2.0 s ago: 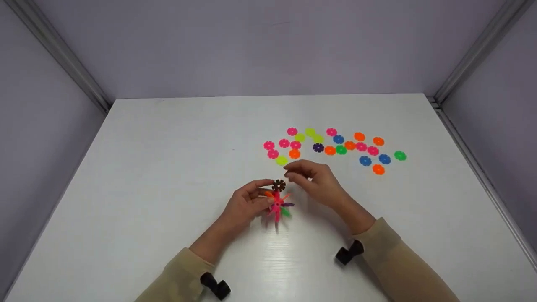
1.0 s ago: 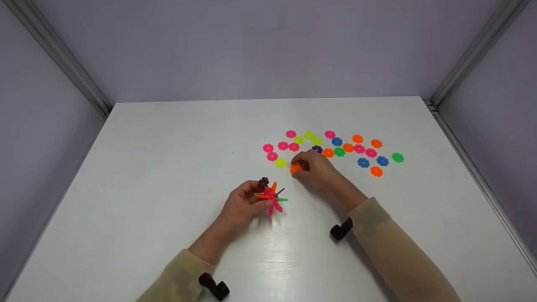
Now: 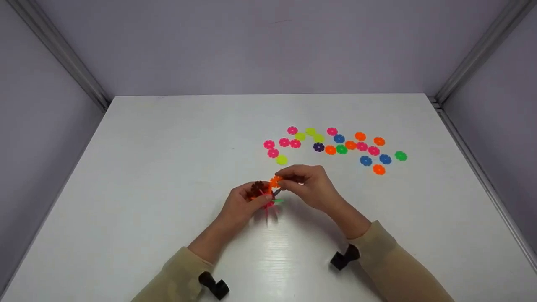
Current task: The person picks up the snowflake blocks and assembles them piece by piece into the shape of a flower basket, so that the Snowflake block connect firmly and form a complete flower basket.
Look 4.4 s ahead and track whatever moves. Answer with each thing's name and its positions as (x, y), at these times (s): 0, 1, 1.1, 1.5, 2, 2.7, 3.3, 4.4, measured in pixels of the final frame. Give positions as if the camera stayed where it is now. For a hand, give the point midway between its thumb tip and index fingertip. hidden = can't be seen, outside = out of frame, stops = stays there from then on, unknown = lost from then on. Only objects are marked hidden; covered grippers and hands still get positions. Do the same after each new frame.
orange snowflake block: (276, 181) (272, 183) (270, 181) (260, 175) (257, 176) (257, 177) (258, 179) (260, 182)
yellow snowflake block: (282, 159) (282, 159) (282, 159) (282, 159) (283, 165) (279, 175) (273, 177) (269, 182)
left hand: (272, 191) (270, 190) (269, 189) (264, 183) (262, 181) (264, 183) (265, 185) (266, 187)
right hand: (277, 179) (281, 168) (284, 164) (283, 156) (281, 165) (282, 172) (276, 175) (274, 182)

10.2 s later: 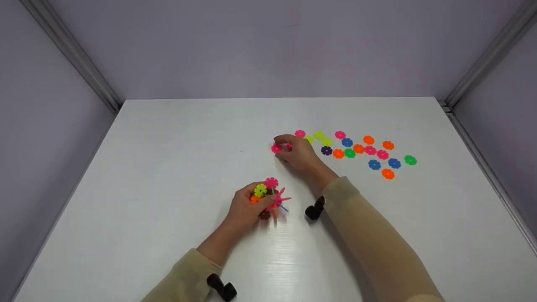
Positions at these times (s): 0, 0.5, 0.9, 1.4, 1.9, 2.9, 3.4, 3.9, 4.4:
orange snowflake block: (254, 200) (254, 200) (255, 201) (252, 199) (251, 198) (250, 199) (250, 198) (267, 209) (266, 219)
yellow snowflake block: (260, 190) (260, 191) (259, 193) (256, 191) (256, 190) (255, 190) (255, 191) (264, 194) (260, 202)
pink snowflake block: (271, 183) (270, 183) (270, 184) (267, 182) (265, 181) (266, 182) (265, 182) (269, 184) (263, 191)
pink snowflake block: (276, 148) (282, 164) (293, 176) (289, 176) (283, 180) (278, 184) (279, 182) (283, 180) (276, 186)
right hand: (275, 146) (278, 163) (290, 174) (291, 173) (285, 177) stops

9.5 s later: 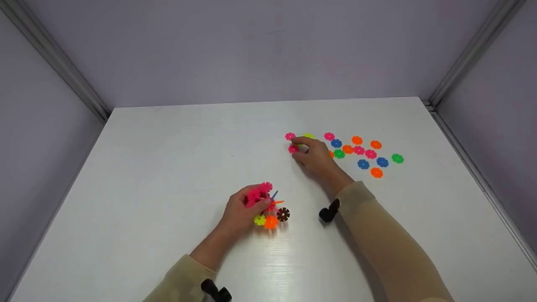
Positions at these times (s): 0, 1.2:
pink snowflake block: (293, 149) (291, 169)
right hand: (291, 147) (287, 168)

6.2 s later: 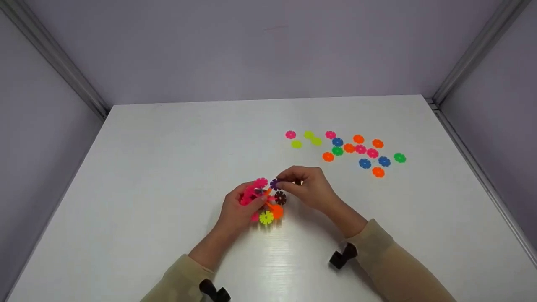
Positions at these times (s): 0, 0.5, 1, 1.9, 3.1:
multicolored snowflake block assembly: (264, 201) (264, 202) (263, 202) (271, 191) (269, 185)
orange snowflake block: (277, 212) (276, 213) (274, 214) (282, 204) (280, 175)
yellow snowflake block: (266, 217) (265, 218) (264, 219) (271, 209) (268, 171)
pink snowflake block: (254, 217) (254, 218) (253, 218) (260, 205) (256, 174)
pink snowflake block: (246, 200) (246, 200) (245, 199) (254, 190) hidden
pink snowflake block: (250, 190) (250, 191) (250, 191) (259, 179) hidden
pink snowflake block: (261, 183) (262, 183) (262, 183) (270, 174) hidden

